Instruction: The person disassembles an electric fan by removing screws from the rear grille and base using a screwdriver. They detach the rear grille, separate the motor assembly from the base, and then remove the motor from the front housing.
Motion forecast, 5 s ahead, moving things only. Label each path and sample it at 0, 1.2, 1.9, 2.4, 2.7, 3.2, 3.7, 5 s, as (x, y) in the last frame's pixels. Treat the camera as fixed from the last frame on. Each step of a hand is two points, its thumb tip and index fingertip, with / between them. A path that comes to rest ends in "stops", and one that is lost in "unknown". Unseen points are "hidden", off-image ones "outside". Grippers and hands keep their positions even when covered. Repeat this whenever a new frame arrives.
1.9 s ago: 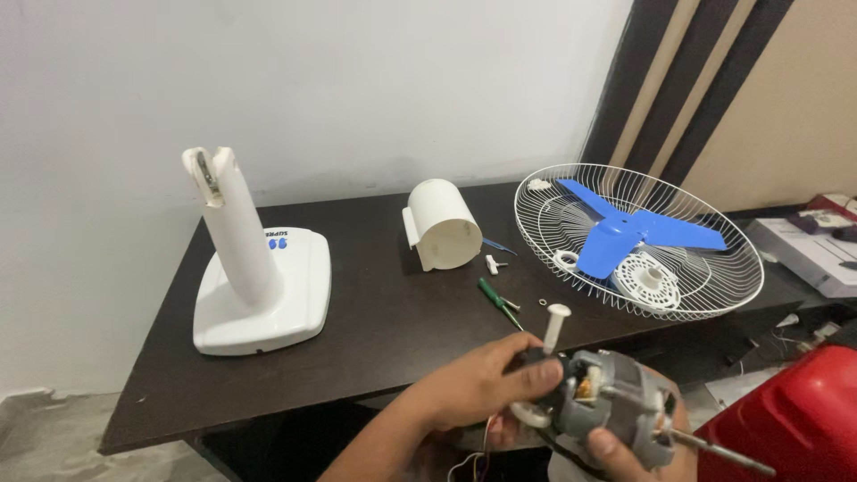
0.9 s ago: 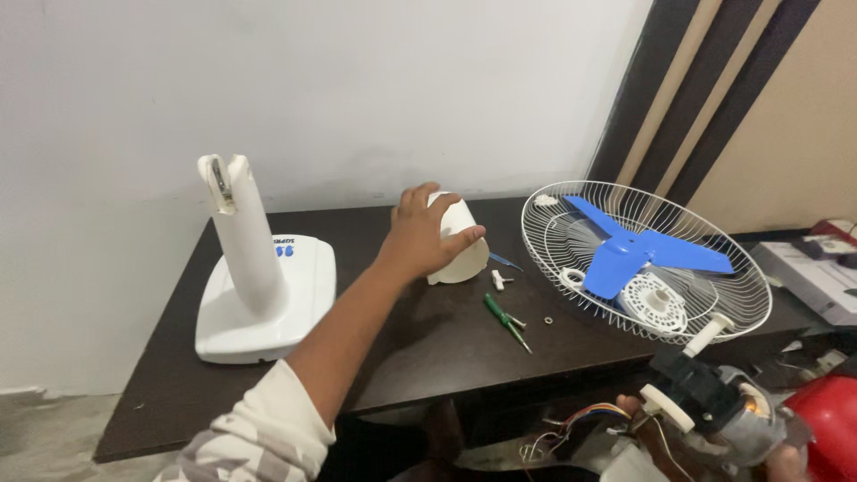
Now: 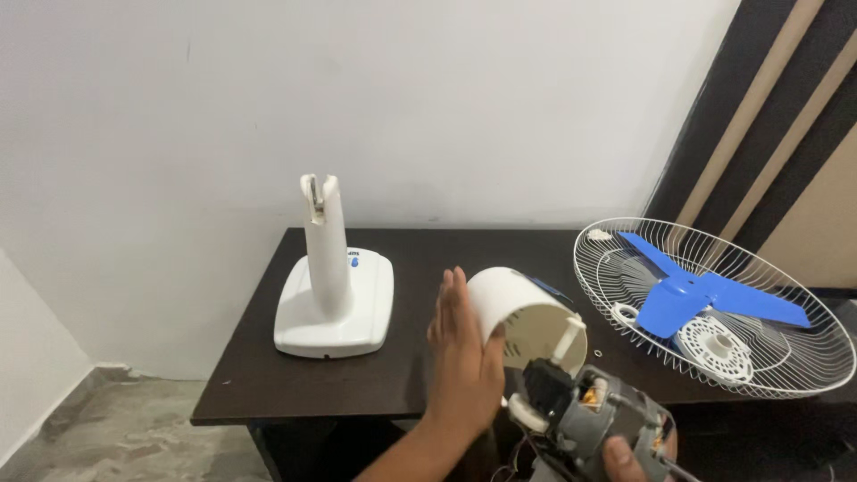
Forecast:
metal fan motor with shaft and wires: (596, 418) (588, 460) outside outside outside outside outside outside
white cylindrical motor housing: (520, 321) (492, 411) outside outside outside outside outside outside
left hand: (495, 329)/(451, 278) (397, 366)/(436, 327) (419, 458)/(431, 439) outside outside outside outside outside
right hand: (590, 391)/(607, 380) (589, 388)/(576, 386) outside/(551, 463) outside outside outside outside outside

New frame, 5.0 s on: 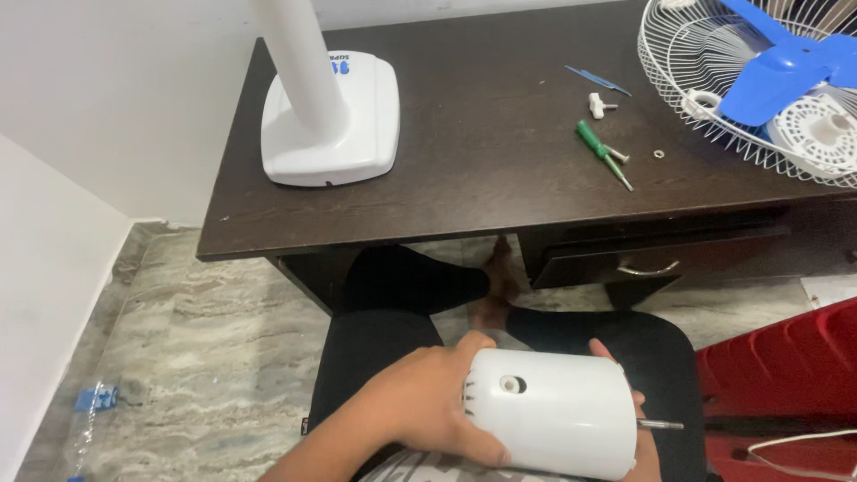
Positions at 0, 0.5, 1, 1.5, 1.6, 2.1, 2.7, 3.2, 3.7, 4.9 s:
metal fan motor with shaft and wires: (645, 423) (644, 426) (635, 440) (621, 432) (623, 434) (662, 455) (640, 441) (640, 423) (642, 403) (658, 408)
white cylindrical motor housing: (552, 412) (544, 410) (534, 411) (547, 420) (549, 421) (552, 419) (562, 427) (557, 417) (563, 410) (577, 414)
left hand: (495, 466)/(485, 362) (478, 459)/(490, 360) (482, 442)/(496, 357) (504, 442)/(520, 358) (504, 443)/(520, 360) (514, 439)/(526, 367) (519, 451)/(533, 372) (522, 463)/(518, 357) (531, 464)/(511, 354) (540, 465)/(537, 360)
right hand: (606, 377)/(599, 356) (622, 389)/(610, 351) (606, 388)/(611, 354) (645, 402)/(641, 366) (645, 406)/(641, 370) (630, 401)/(625, 384) (650, 414)/(635, 400) (645, 387)/(612, 367) (689, 359)/(609, 356) (661, 363)/(622, 391)

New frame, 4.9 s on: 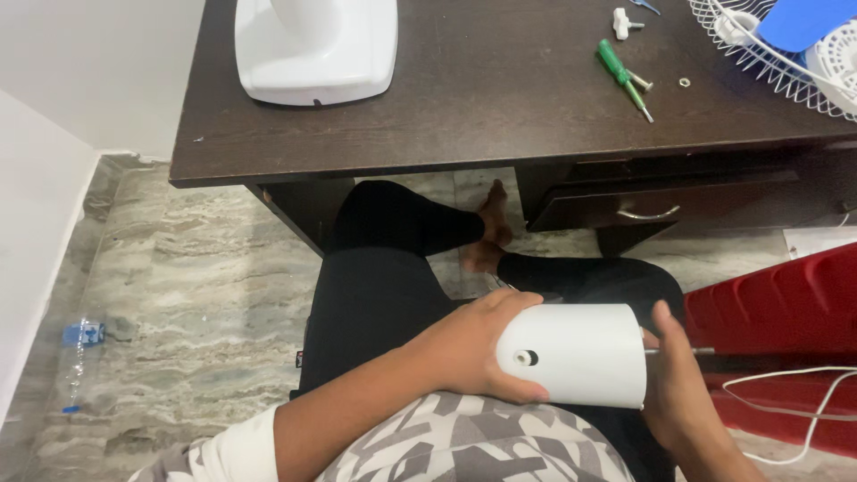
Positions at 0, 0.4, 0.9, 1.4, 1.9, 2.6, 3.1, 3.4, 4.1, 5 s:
metal fan motor with shaft and wires: (651, 351) (683, 364) (654, 367) (644, 343) (592, 290) (568, 182) (597, 104) (624, 83) (589, 45) (515, 42)
white cylindrical motor housing: (572, 355) (560, 359) (572, 363) (570, 362) (522, 319) (531, 203) (547, 138) (583, 105) (552, 92) (507, 96)
left hand: (536, 402)/(535, 302) (522, 403)/(531, 307) (529, 412)/(535, 306) (534, 412)/(525, 305) (484, 288)/(505, 271) (448, 138)/(526, 127) (494, 61)/(494, 55) (590, 16)/outside (594, 22)/outside outside/(515, 18)
right hand: (661, 307)/(615, 335) (628, 326)/(608, 332) (652, 342)/(616, 330) (656, 307)/(600, 335) (636, 312)/(576, 347) (604, 239)/(611, 209) (653, 170)/(633, 182) (666, 153)/(643, 164) (671, 67)/(670, 95) (630, 92)/(613, 92)

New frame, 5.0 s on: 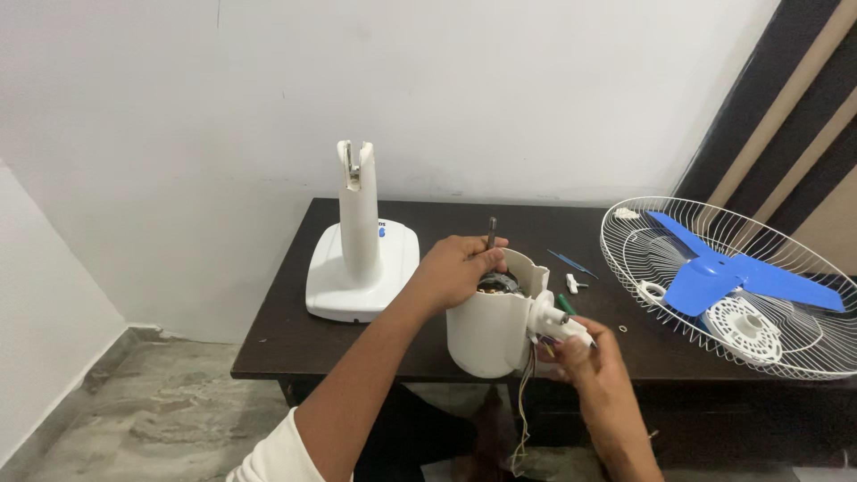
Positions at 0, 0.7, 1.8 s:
left hand: (497, 253)/(498, 272) (487, 240)/(486, 268) (484, 243)/(481, 277)
right hand: (573, 331)/(565, 323) (550, 351)/(553, 340) (577, 304)/(565, 309)

